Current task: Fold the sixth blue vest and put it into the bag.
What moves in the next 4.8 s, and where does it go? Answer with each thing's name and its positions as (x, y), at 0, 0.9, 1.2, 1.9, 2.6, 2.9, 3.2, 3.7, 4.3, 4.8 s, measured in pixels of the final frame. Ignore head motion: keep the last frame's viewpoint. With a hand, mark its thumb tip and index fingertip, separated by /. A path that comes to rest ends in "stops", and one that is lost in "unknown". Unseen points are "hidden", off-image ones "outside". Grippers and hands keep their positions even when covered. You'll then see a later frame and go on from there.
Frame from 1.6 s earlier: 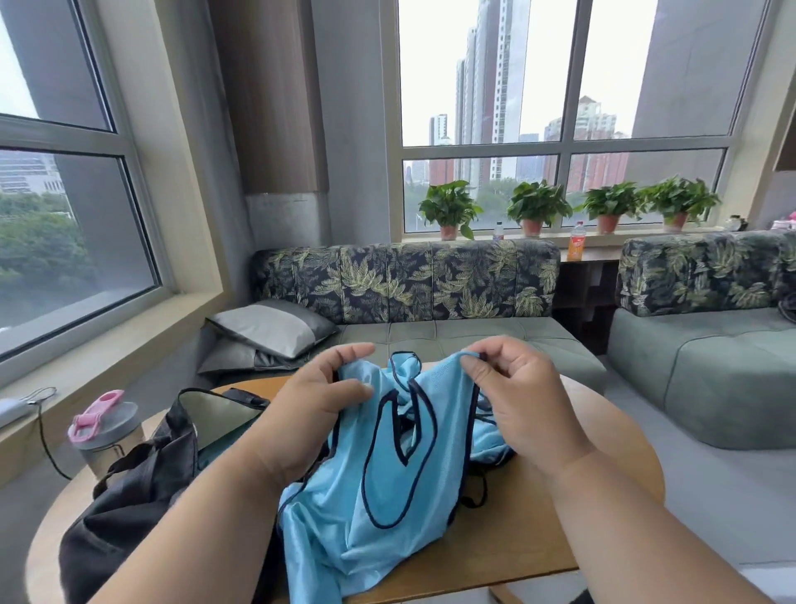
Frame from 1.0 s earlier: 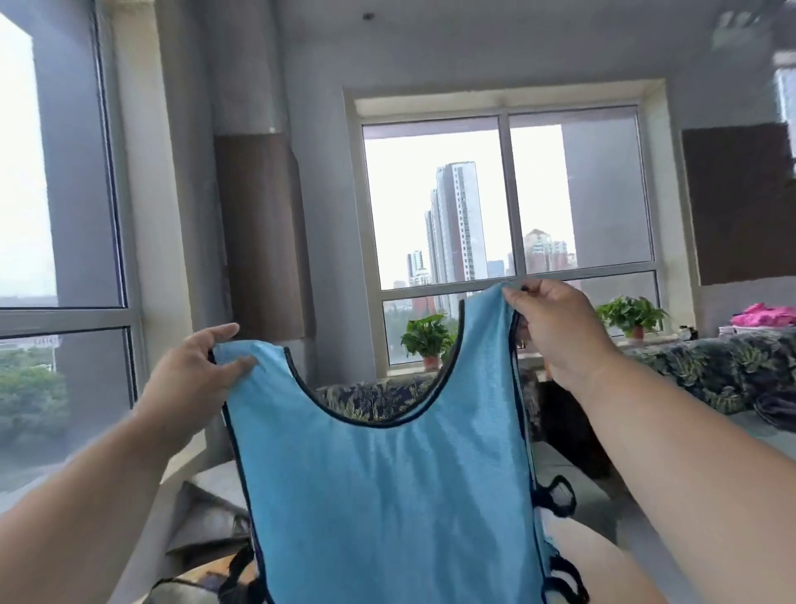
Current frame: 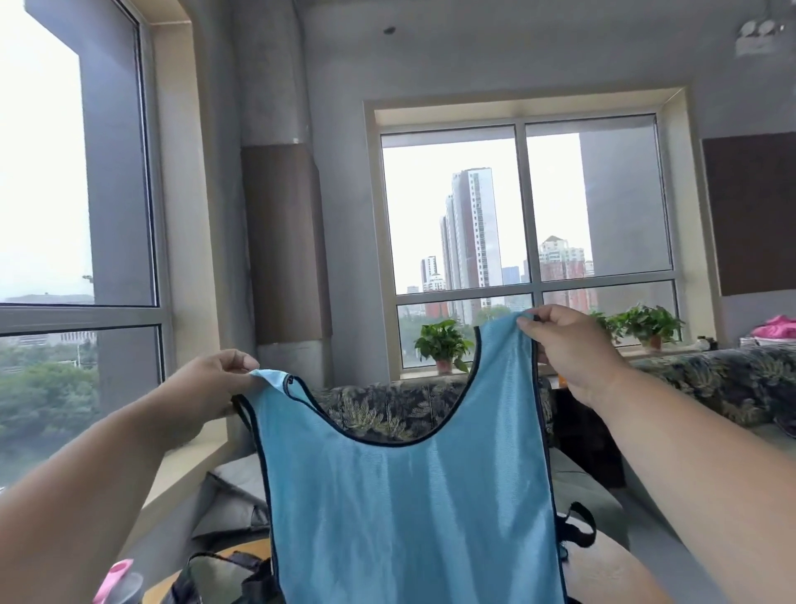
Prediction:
light blue vest with black trim: (417, 511) (412, 550) (416, 561) (427, 567) (433, 574) (416, 597) (439, 600) (426, 600) (414, 595) (410, 567)
left hand: (269, 388)/(259, 382) (372, 406)/(372, 392) (391, 430)/(386, 413) (362, 467)/(373, 459) (381, 468)/(396, 469) (343, 444)/(350, 450) (379, 445)/(380, 452) (413, 458)/(417, 458) (388, 448)/(397, 434) (370, 434)/(378, 411)
right hand: (516, 320)/(515, 325) (428, 422)/(434, 427) (411, 446)/(418, 449) (425, 441)/(421, 442) (420, 431)/(418, 431) (465, 429)/(455, 419) (465, 421)/(447, 407) (434, 436)/(415, 409) (444, 455)/(431, 452) (415, 452)/(391, 435)

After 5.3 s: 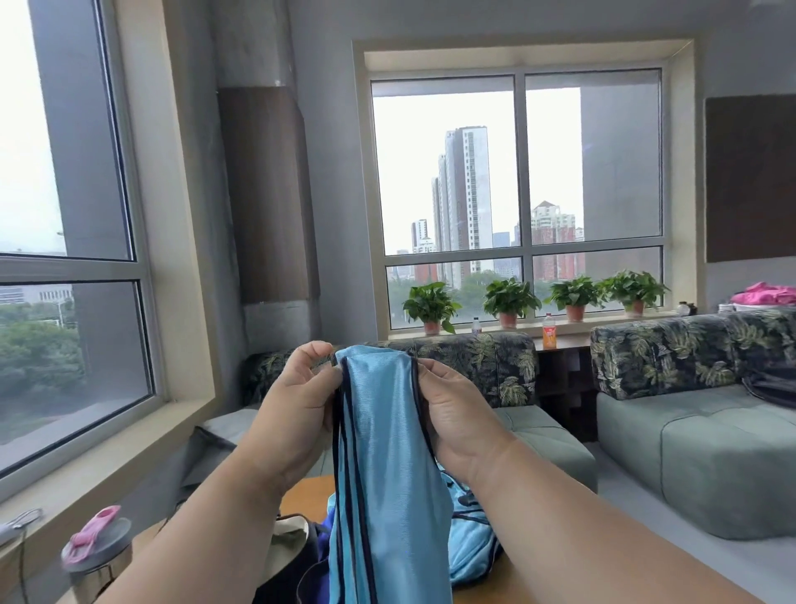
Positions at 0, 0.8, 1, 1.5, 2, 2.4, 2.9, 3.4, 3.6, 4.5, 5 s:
light blue vest with black trim: (392, 498) (420, 510) (417, 511) (412, 517) (396, 528) (392, 542) (382, 561) (368, 554) (387, 533) (382, 465) (371, 482)
left hand: (349, 367)/(340, 353) (352, 389)/(351, 371) (352, 392)/(350, 383) (335, 398)/(345, 385) (380, 400)/(392, 386) (362, 396)/(378, 393) (357, 409)/(372, 405) (324, 416)/(340, 412) (291, 414)/(305, 399) (277, 315)/(276, 306) (293, 344)/(306, 359)
right hand: (391, 365)/(394, 370) (394, 376)/(401, 381) (399, 377)/(407, 382) (394, 380)/(396, 386) (391, 384)/(396, 393) (385, 460)/(378, 457) (387, 475)/(375, 470) (403, 505)/(419, 534) (420, 467)/(436, 476) (403, 375)/(410, 389) (382, 441)/(387, 419)

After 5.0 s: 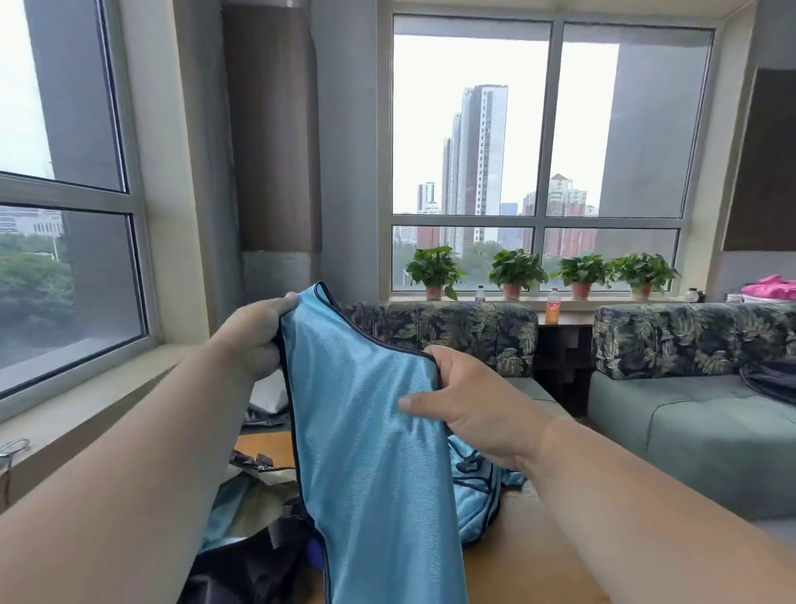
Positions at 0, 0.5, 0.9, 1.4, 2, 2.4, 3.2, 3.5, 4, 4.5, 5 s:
light blue vest with black trim: (379, 448) (406, 500) (399, 531) (404, 545) (403, 551) (419, 550) (412, 580) (422, 569) (505, 509) (547, 445) (545, 570)
left hand: (299, 292)/(313, 311) (359, 457)/(380, 458) (362, 457)/(376, 451) (346, 428)/(362, 432) (351, 503)/(410, 549) (375, 504)/(413, 525) (347, 523)/(357, 527) (368, 485)/(384, 472) (458, 436)/(451, 433) (491, 426)/(485, 412) (490, 600)/(483, 575)
right hand: (398, 408)/(403, 384) (422, 443)/(408, 416) (440, 463)/(423, 453) (430, 477)/(405, 475) (424, 456)/(397, 458) (426, 462)/(400, 466) (448, 501)/(471, 440) (474, 485)/(458, 480) (555, 460)/(537, 450) (598, 444)/(601, 456) outside

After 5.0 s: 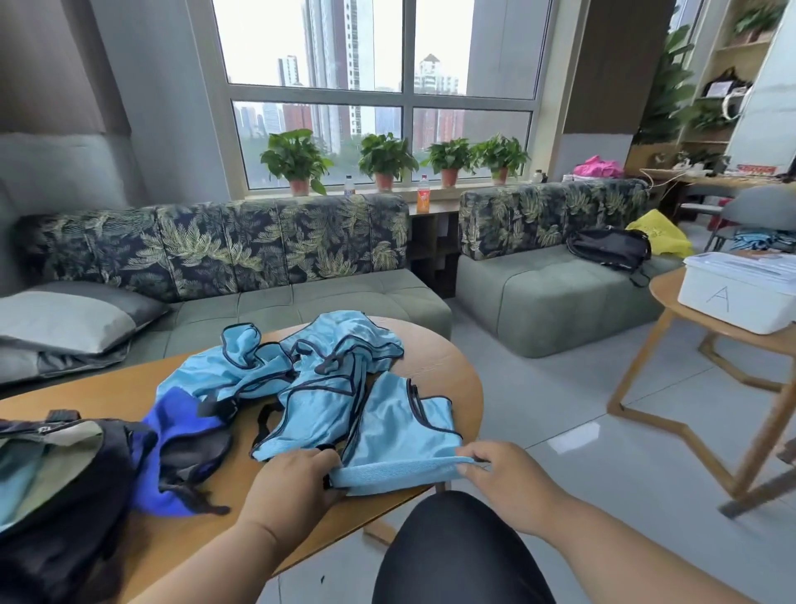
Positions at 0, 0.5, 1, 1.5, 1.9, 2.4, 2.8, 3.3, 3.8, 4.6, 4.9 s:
light blue vest with black trim: (398, 446) (404, 460) (419, 443) (430, 435) (423, 435) (428, 426) (415, 346) (374, 457) (393, 463) (388, 471) (342, 468)
left hand: (347, 488)/(340, 468) (332, 516)/(334, 494) (350, 412)/(363, 396) (386, 393)/(401, 381) (410, 436)/(402, 404) (403, 423)/(392, 391) (367, 401)/(348, 345) (328, 512)/(349, 469) (361, 443)/(362, 450) (369, 442)/(356, 455) (324, 441)/(314, 434)
right hand: (458, 467)/(453, 474) (476, 462)/(469, 477) (482, 419)/(471, 429) (474, 400)/(480, 395) (452, 441)/(458, 460) (459, 406)/(451, 401) (408, 383)/(424, 372) (368, 485)/(383, 475) (405, 442)/(420, 448) (404, 456)/(405, 435) (366, 466)/(344, 433)

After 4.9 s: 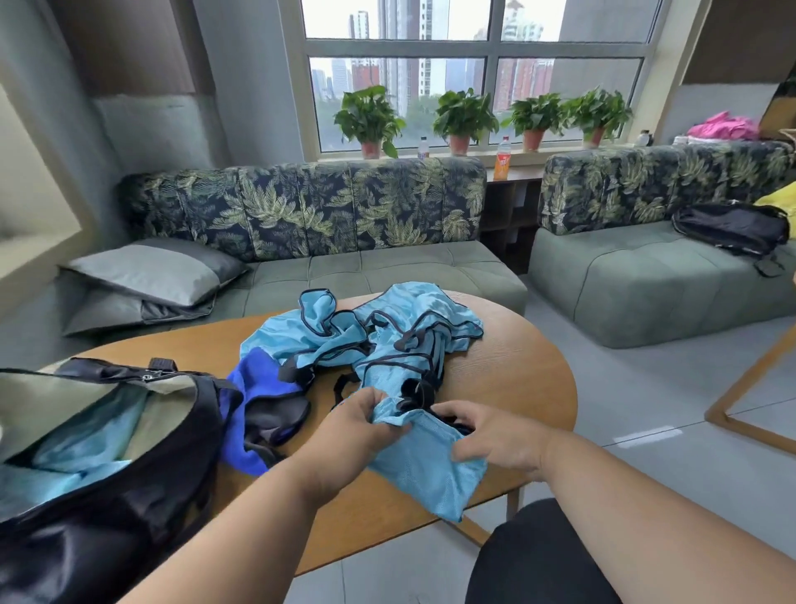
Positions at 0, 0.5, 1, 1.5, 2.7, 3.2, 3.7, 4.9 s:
light blue vest with black trim: (425, 458) (215, 497) (123, 417) (121, 412) hidden (118, 434) (107, 434) (127, 426)
black duffel bag: (99, 473) (99, 473) (91, 507) (99, 503) (87, 503) (77, 505) (70, 508) (51, 503)
left hand: (408, 427)/(397, 418) (188, 451)/(190, 436) (51, 513)/(60, 504) (35, 515)/(52, 511) (20, 517)/(41, 523) (16, 519)/(20, 534) (11, 518)/(15, 538) (86, 483)/(96, 479)
right hand: (451, 460)/(426, 419) (229, 480)/(233, 458) (144, 388)/(143, 399) (151, 416)/(166, 410) unknown

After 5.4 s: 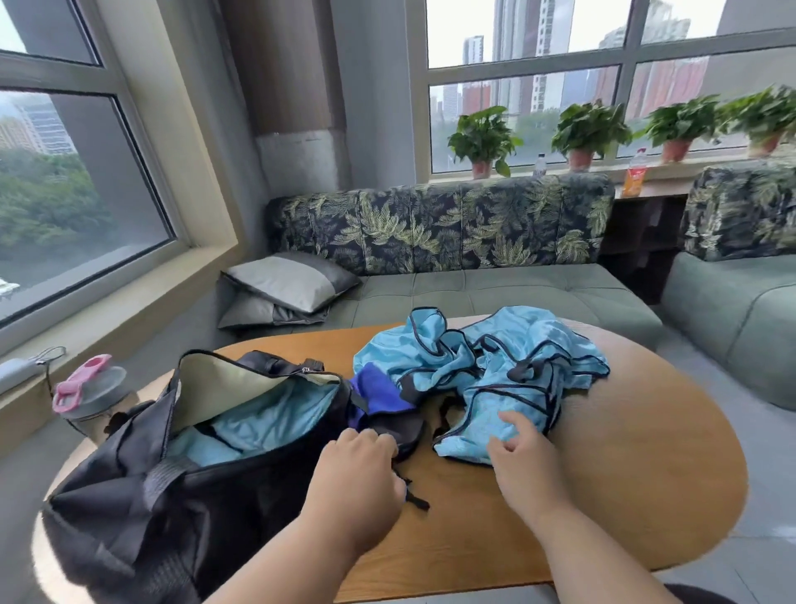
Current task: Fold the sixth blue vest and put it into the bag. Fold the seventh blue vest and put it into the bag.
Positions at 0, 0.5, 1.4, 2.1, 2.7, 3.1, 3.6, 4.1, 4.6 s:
light blue vest with black trim: (498, 411) (508, 415) (440, 406) (405, 463) (403, 462) (365, 419) (383, 425) (382, 431) (368, 442)
light blue vest with black trim: (545, 346) (545, 346) (545, 346) (545, 346) (545, 346) (539, 383) (548, 371) (543, 375) (543, 375)
left hand: (391, 467)/(393, 456) (456, 451)/(438, 439) (363, 397)/(381, 403) (336, 423)/(352, 426) (369, 454)/(387, 443) (319, 421)/(327, 382) (328, 405)/(336, 383) (342, 411)/(353, 387) (311, 422)/(335, 402)
right hand: (495, 438)/(495, 413) (490, 458)/(496, 418) (495, 433)/(501, 429) (501, 449)/(485, 442) (469, 453)/(460, 427) (485, 450)/(490, 428) (495, 438)/(483, 403) (444, 480)/(438, 439) (476, 480)/(482, 493)

